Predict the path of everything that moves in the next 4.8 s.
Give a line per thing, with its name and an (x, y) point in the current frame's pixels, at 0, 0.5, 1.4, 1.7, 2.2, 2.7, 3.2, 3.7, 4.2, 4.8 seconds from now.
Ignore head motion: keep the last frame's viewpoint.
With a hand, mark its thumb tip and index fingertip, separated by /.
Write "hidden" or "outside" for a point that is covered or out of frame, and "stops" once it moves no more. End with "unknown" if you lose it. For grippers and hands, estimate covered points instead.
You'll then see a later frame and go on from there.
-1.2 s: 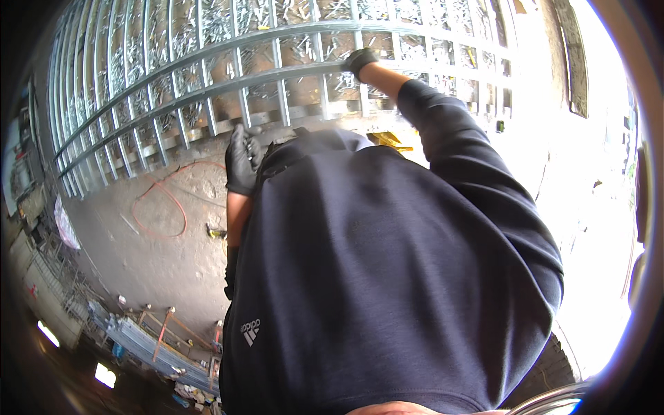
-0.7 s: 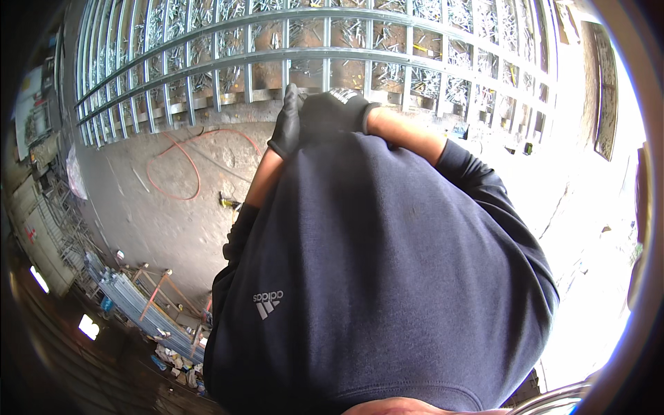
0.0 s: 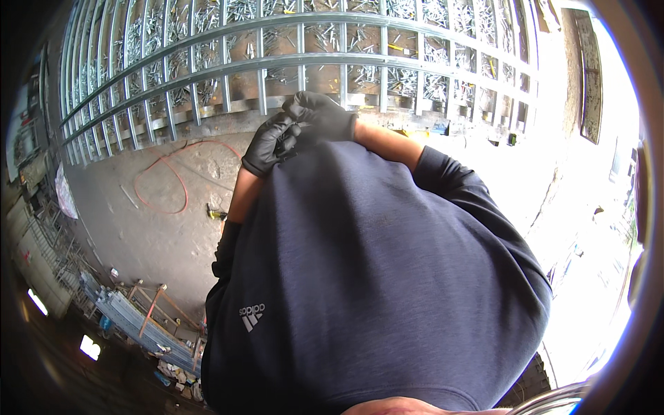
handful of small metal fasteners: hidden (266, 144) (239, 153) (224, 159) hidden hidden hidden (212, 134) (202, 140) hidden
left hand: (285, 118)/(295, 116) (264, 123)/(271, 116) (234, 133)/(239, 122) (222, 139)/(229, 128) (239, 120)/(245, 119) (225, 136)/(229, 142) (230, 134)/(240, 139) (198, 117)/(229, 124) (192, 120)/(208, 128) (166, 136)/(174, 143)
right hand: (294, 115)/(295, 113) (348, 59)/(347, 60) (343, 51)/(347, 57) (343, 50)/(352, 54) (260, 131)/(251, 125) (314, 53)/(318, 53) (307, 65)/(310, 64) (296, 59)/(304, 52) (205, 135)/(204, 130) (282, 66)/(289, 66)

